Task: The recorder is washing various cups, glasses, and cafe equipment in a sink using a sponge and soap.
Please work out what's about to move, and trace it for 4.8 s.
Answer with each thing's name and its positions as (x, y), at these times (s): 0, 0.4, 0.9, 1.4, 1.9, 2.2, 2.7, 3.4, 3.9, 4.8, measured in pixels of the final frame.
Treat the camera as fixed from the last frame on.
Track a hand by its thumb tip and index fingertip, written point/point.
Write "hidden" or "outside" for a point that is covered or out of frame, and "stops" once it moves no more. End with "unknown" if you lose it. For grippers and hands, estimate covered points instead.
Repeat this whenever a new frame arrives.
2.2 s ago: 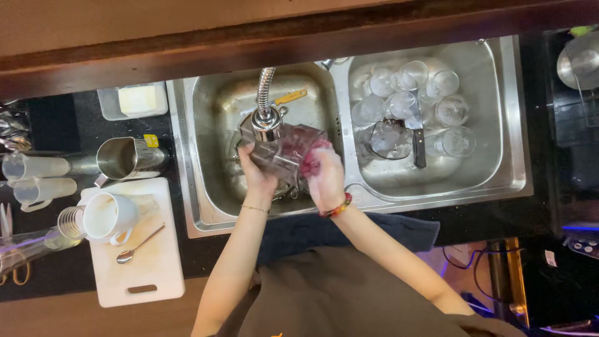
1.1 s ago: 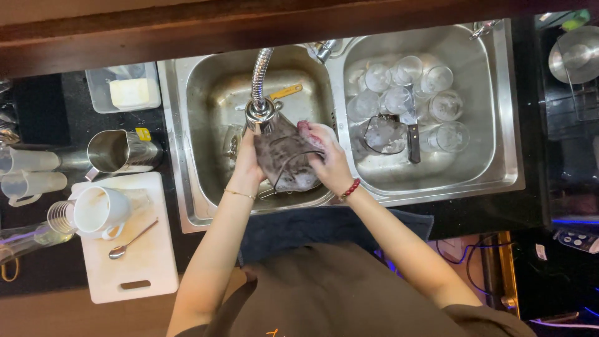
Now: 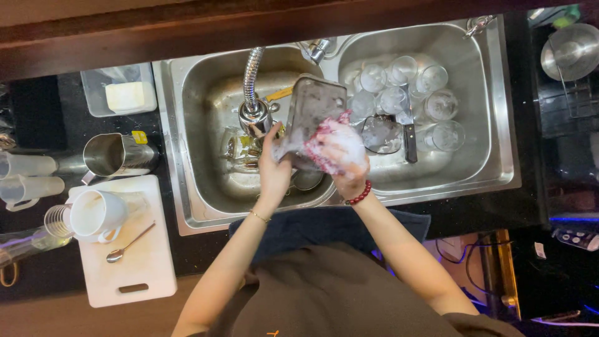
clear square blender jar: (314, 117) (316, 149) (307, 175) (362, 135) (414, 127) (439, 146) (455, 156) (394, 110) (397, 133) (385, 144)
pink mesh sponge: (329, 145) (298, 133) (313, 138) (414, 134) (464, 120) (473, 148) (476, 147) (455, 143) (442, 141) (376, 139)
dark blender lid: (381, 134) (381, 134) (381, 134) (381, 134) (381, 134) (381, 134) (381, 134) (381, 150) hidden hidden
left hand: (288, 157)/(279, 125) (283, 155)/(285, 147) (289, 161)/(292, 148) (330, 143)/(330, 131) (389, 111)/(393, 99) (409, 133)/(407, 126) (410, 165)/(408, 136) (361, 137)/(367, 137) (372, 147)/(369, 148) (291, 152)/(281, 135)
right hand: (321, 155)/(320, 148) (305, 154)/(290, 136) (334, 133)/(318, 134) (398, 146)/(411, 130) (476, 124)/(476, 109) (470, 140)/(470, 133) (472, 154)/(478, 147) (390, 139)/(388, 129) (443, 129)/(434, 130) (378, 139)/(379, 124)

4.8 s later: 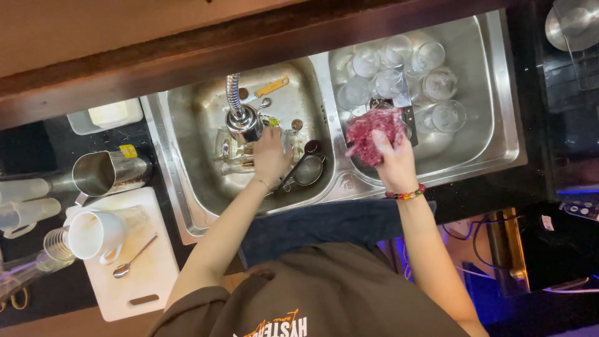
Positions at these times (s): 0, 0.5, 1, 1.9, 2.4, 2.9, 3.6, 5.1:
pink mesh sponge: (374, 134) (357, 144) (284, 128) (322, 103) (326, 106) (296, 146) (312, 152) hidden
small metal mesh strainer: (308, 169) (304, 179) (282, 157) (285, 137) (283, 137) (285, 142) (296, 143) hidden
left hand: (290, 149)/(279, 132) (304, 190)/(297, 189) (278, 143)/(286, 137) (266, 137)/(283, 137) (284, 151)/(288, 144) (281, 154)/(266, 124) (292, 164)/(287, 132) (264, 156)/(266, 146)
right hand: (377, 133)/(377, 118) (362, 133)/(353, 128) (277, 138)/(280, 114) (317, 92)/(318, 96) (327, 77)/(320, 88) (299, 148)/(290, 134) (320, 143)/(312, 142) (433, 103)/(430, 120)

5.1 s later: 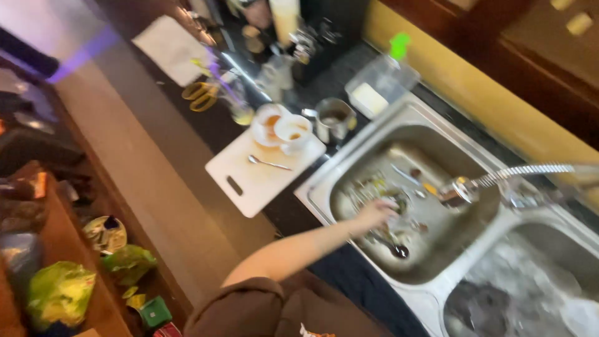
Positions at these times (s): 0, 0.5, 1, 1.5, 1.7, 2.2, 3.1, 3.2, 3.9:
pink mesh sponge: hidden outside (517, 297) (484, 273) (459, 218) (410, 214) hidden hidden outside
yellow-handled knife: (424, 185) (424, 185) (411, 174) (410, 177) (409, 178) (397, 188) (366, 183) (364, 182) outside
left hand: (394, 213)/(401, 209) (375, 195)/(373, 173) (430, 202)/(440, 186) (433, 193)/(440, 179) (419, 173)/(419, 172) (399, 176)/(402, 176) (357, 196)/(359, 193) (352, 188)/(356, 184) (423, 222)/(429, 214)
right hand: outside outside (507, 298)/(522, 292) (475, 269)/(497, 260) (449, 227)/(466, 212) (401, 211)/(400, 211) unknown

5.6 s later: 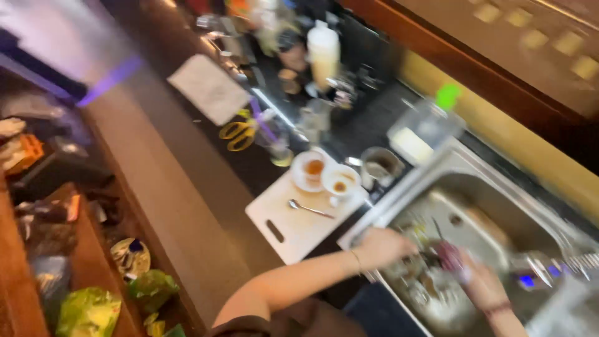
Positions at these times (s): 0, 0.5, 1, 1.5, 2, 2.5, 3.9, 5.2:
pink mesh sponge: (450, 257) (465, 256) (482, 254) (502, 251) (520, 291) (539, 315) outside (583, 261)
black long-handled measuring scoop: hidden hidden hidden (449, 259) (482, 272) (526, 284) hidden outside
steel pitcher with tea tag: (381, 168) (381, 168) (381, 168) (381, 168) (381, 168) (381, 168) (469, 228) (472, 262)

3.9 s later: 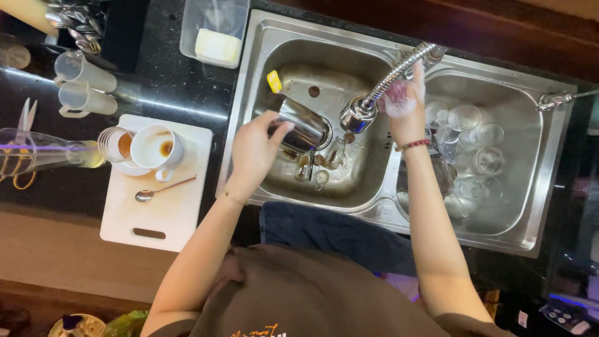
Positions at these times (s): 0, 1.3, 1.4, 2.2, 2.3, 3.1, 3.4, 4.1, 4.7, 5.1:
pink mesh sponge: (399, 95) (387, 91) (386, 92) (388, 111) (381, 126) (337, 186) (306, 192) (350, 190) (405, 192) (407, 191)
steel pitcher with tea tag: (299, 126) (330, 142) (322, 134) (320, 105) (319, 99) (303, 102) stops
white coffee mug: (156, 148) (156, 148) (156, 148) (156, 148) (156, 148) (156, 148) (156, 148) (231, 160) (334, 149) (342, 114)
left hand: (289, 123)/(280, 122) (324, 139)/(321, 128) (327, 146)/(329, 134) (305, 91)/(308, 95) (298, 86)/(304, 93) (272, 161)/(271, 150) (209, 174)/(150, 179) (252, 168)/(202, 154) (337, 171)/(326, 129) (358, 129)/(335, 99)
right hand: (387, 93)/(392, 82) (376, 91)/(375, 80) (376, 92)/(377, 82) (374, 110)/(395, 85) (368, 123)/(384, 100) (332, 187)/(335, 175) (299, 197)/(298, 187) (341, 191)/(346, 177) (404, 185)/(416, 179) (406, 185)/(417, 180)

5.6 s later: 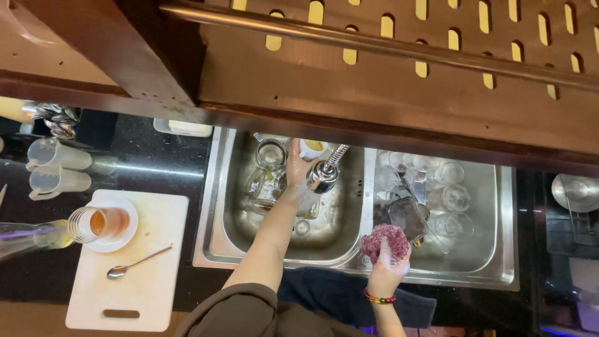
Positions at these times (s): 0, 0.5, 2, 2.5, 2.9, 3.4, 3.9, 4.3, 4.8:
pink mesh sponge: (386, 243) (379, 244) hidden hidden hidden (358, 242) (370, 251) (369, 247) (388, 258)
white coffee mug: (314, 148) (323, 156) hidden hidden (337, 162) stops
ribbed glass of tea: (96, 223) (96, 223) (96, 223) (96, 223) (96, 223) (119, 236) (118, 233) (121, 242) (272, 217)
white saucer: (110, 224) (110, 224) (110, 224) (110, 224) (110, 224) (115, 248) (140, 235) (148, 238) (285, 232)
left hand: (323, 158)/(302, 135) (326, 171)/(310, 145) unknown

